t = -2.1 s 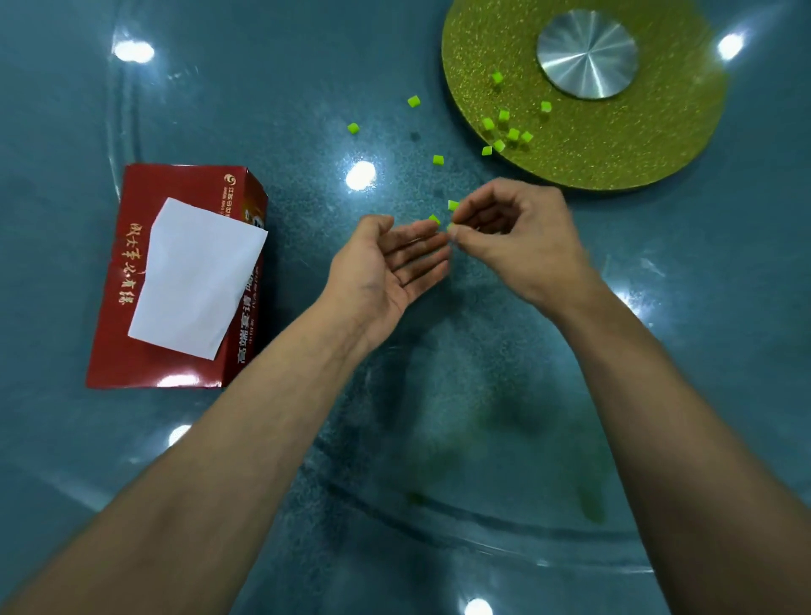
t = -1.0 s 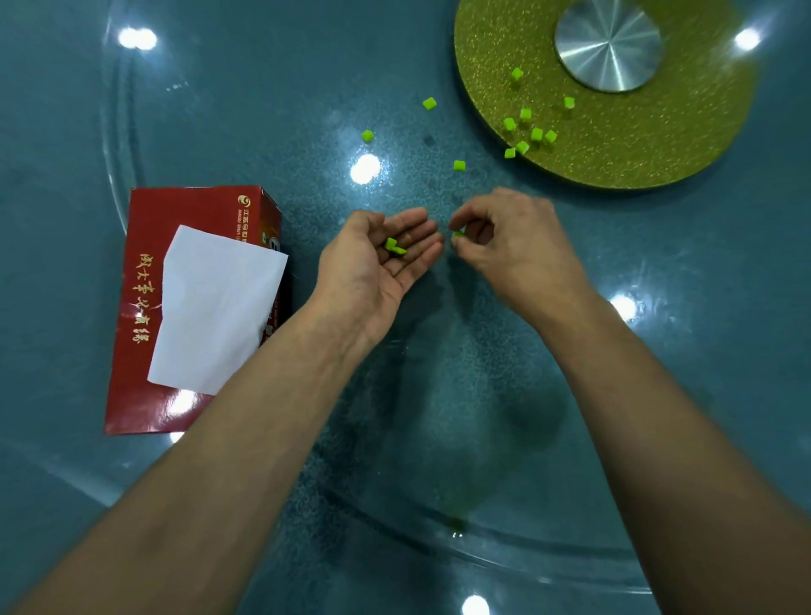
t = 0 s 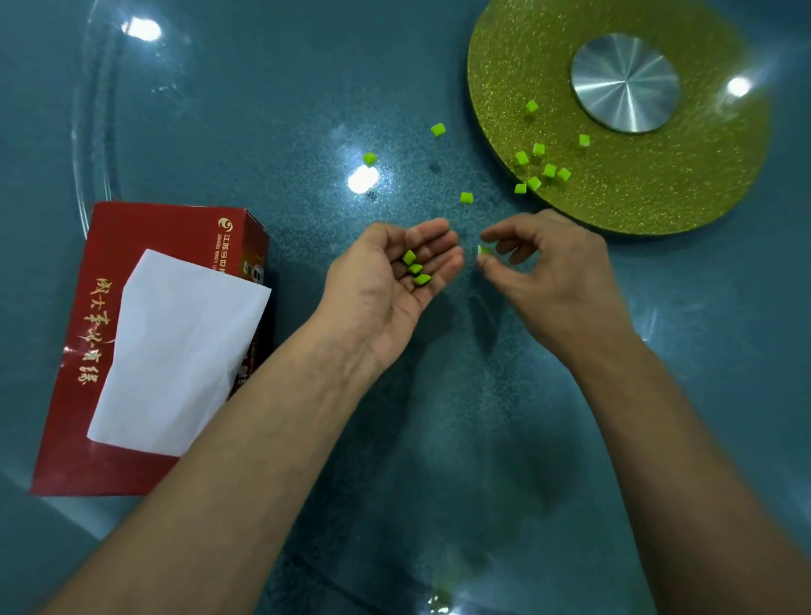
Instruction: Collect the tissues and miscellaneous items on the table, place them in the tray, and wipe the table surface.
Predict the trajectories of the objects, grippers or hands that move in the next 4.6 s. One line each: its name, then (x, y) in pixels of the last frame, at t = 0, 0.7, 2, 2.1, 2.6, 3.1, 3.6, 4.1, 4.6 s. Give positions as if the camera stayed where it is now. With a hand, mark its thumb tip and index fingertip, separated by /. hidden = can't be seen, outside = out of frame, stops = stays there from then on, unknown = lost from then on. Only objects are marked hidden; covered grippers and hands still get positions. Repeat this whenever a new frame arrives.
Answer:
handful of small green cubes: (416, 268) (402, 244) (344, 211) (356, 201) (364, 201) (415, 199) (434, 200) (467, 179) (457, 183)
left hand: (410, 243)/(449, 235) (399, 220)/(435, 210) (333, 188)/(359, 172) (340, 182)/(364, 164) (349, 178)/(382, 161) (407, 179)/(438, 165) (426, 179)/(457, 166) (460, 159)/(496, 148) (452, 162)/(485, 152)
right hand: (482, 255)/(482, 240) (464, 203)/(460, 184) (375, 163)/(362, 164) (380, 152)/(366, 158) (441, 153)/(433, 143) (528, 162)/(523, 152) (512, 197)/(510, 189) (544, 114)/(540, 112) (516, 165)/(519, 153)

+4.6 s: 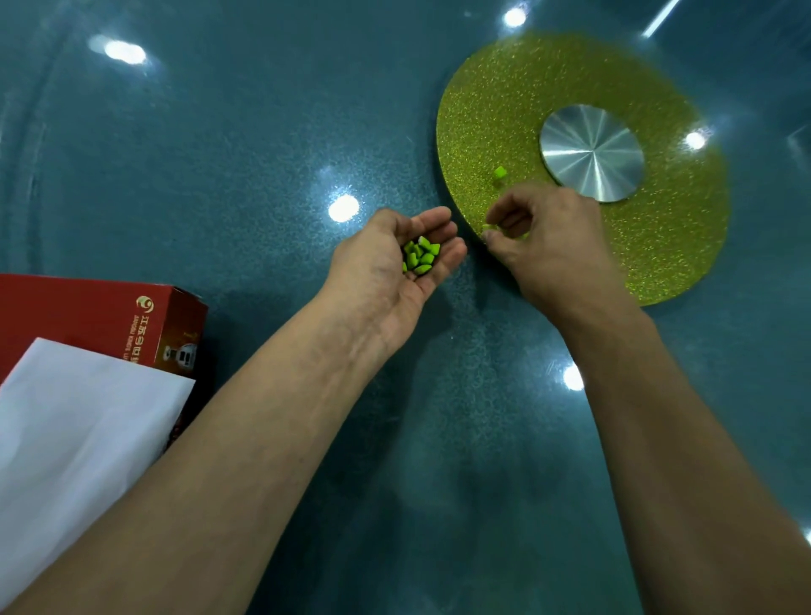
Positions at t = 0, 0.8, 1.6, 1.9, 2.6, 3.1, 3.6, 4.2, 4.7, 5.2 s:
handful of small green cubes: (421, 255) (438, 258) (461, 253) (460, 252) (456, 250) (447, 263) (434, 352) (436, 556) outside outside
left hand: (415, 233)/(450, 226) (436, 234)/(471, 228) (459, 228)/(493, 226) (456, 229)/(492, 226) (454, 226)/(484, 220) (443, 239)/(478, 235) (431, 325)/(464, 317) (447, 522)/(496, 524) outside outside
right hand: (484, 235)/(487, 223) (507, 258)/(505, 244) (516, 246)/(529, 204) (533, 249)/(530, 237) (522, 175)/(515, 159) (503, 211)/(499, 202) (487, 322)/(473, 323) (565, 575)/(553, 547) outside outside

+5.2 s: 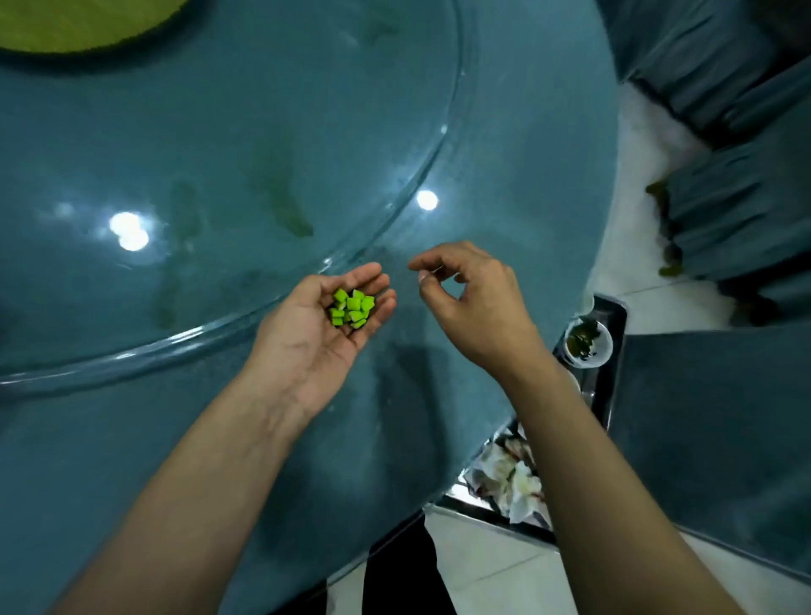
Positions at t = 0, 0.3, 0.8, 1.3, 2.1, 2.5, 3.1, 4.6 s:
handful of small green cubes: (351, 308) (452, 349) (529, 417) (544, 420) (570, 352) (580, 346) stops
left hand: (356, 286)/(389, 278) (478, 338)/(514, 337) (577, 415)/(603, 421) (581, 413)/(599, 420) (593, 349)/(603, 352) (599, 337)/(605, 346) (619, 340)/(616, 341) (607, 398)/(640, 392)
right hand: (432, 279)/(421, 271) (548, 336)/(537, 327) (643, 418)/(632, 409) (636, 439)/(627, 431) (623, 390)/(617, 387) (624, 386)/(616, 384) (638, 389)/(630, 383) (648, 380)/(631, 373)

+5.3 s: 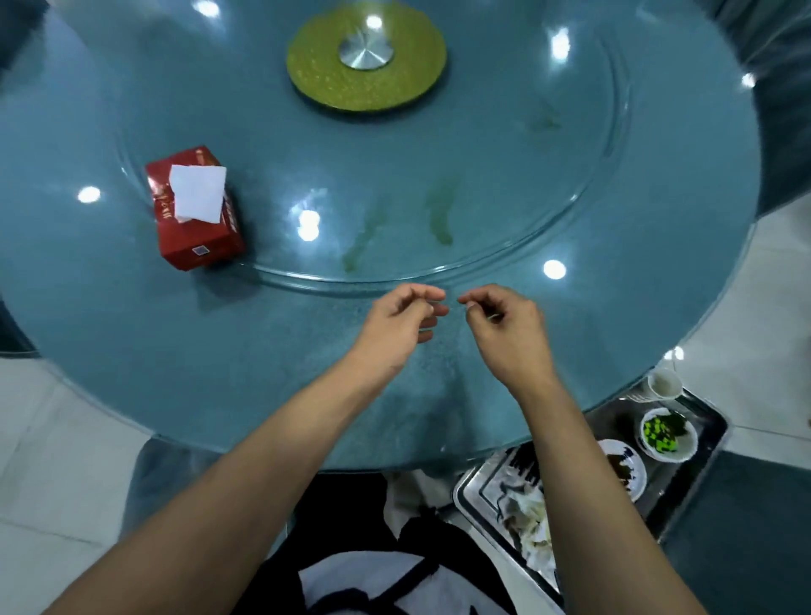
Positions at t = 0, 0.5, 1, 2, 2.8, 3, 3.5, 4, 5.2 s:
red tissue box: (194, 209) (194, 209) (194, 209) (194, 209) (194, 209) (194, 209) (187, 196) (181, 170) (172, 170)
white tissue: (198, 193) (198, 193) (198, 193) (189, 181) (205, 153) (207, 154) (206, 159) (205, 173) (318, 133)
left hand: (422, 309)/(441, 296) (303, 277)/(317, 265) (206, 235)/(210, 227) (205, 228)/(153, 209) (172, 196)/(150, 190) (177, 189)/(148, 179) (169, 181)/(162, 185) (168, 136)/(162, 137) (240, 206)/(219, 170)
right hand: (471, 306)/(458, 302) (359, 270)/(348, 267) (269, 232)/(259, 233) (209, 176)/(213, 176) (217, 148)/(204, 128) (218, 152)/(205, 129) (215, 159)/(204, 138) (187, 173)/(172, 140) (340, 112)/(335, 103)

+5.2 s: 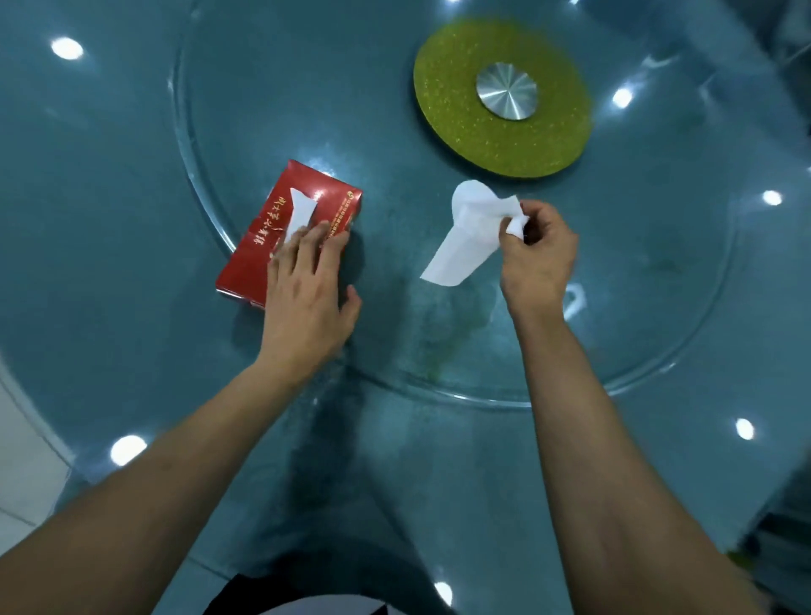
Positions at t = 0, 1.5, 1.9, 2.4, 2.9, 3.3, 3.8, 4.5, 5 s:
red tissue box: (289, 236) (409, 251) stops
white tissue: (471, 231) (498, 276) (456, 298) (419, 345) (468, 268) (412, 332) (468, 356) (478, 311) (529, 257)
left hand: (348, 289)/(338, 235) (398, 335)/(400, 289) (395, 333)/(398, 286) (388, 333)/(393, 288) (388, 331)/(392, 285) (384, 331)/(390, 286) (378, 328)/(380, 283) (364, 315)/(363, 273) (355, 315)/(366, 272)
right hand: (513, 224)/(510, 209) (510, 288)/(503, 287) (470, 334)/(460, 314) (437, 376)/(426, 362) (475, 300)/(468, 286) (416, 369)/(412, 358) (471, 387)/(467, 375) (495, 342)/(486, 322) (544, 288)/(533, 271)

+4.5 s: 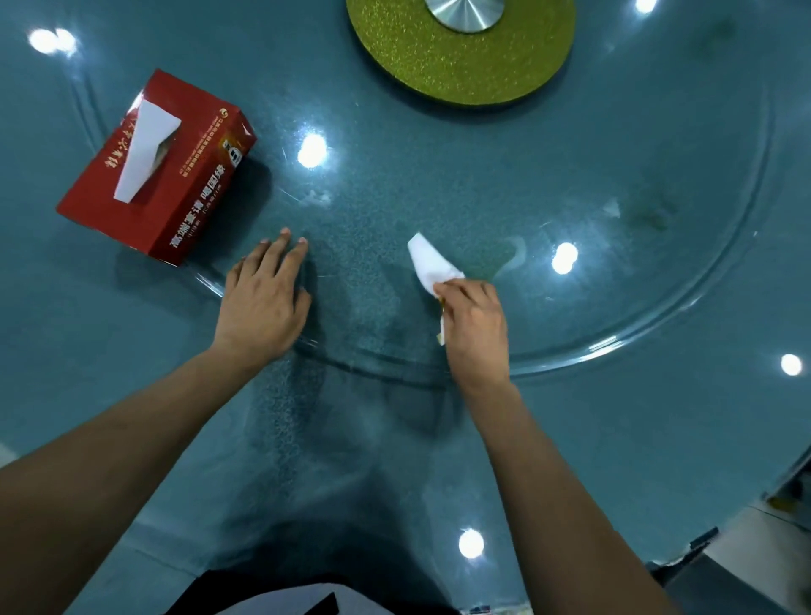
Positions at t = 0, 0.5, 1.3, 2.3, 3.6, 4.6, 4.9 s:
white tissue: (435, 271) (494, 202) (466, 300) (539, 258) (466, 243) (456, 296) (413, 291)
glass turntable with gold centre: (464, 6) (464, 6) (464, 6) (464, 6) outside outside outside
left hand: (304, 290)/(297, 242) (294, 291)/(300, 241) (275, 292)/(300, 248) (286, 290)/(304, 251) (295, 255)/(251, 218) (397, 345)/(387, 299) (378, 338)/(349, 289)
right hand: (457, 305)/(445, 284) (513, 236)/(501, 218) (456, 330)/(455, 313) (536, 279)/(534, 269) (474, 274)/(467, 259) (468, 335)/(458, 310) (430, 329)/(417, 306)

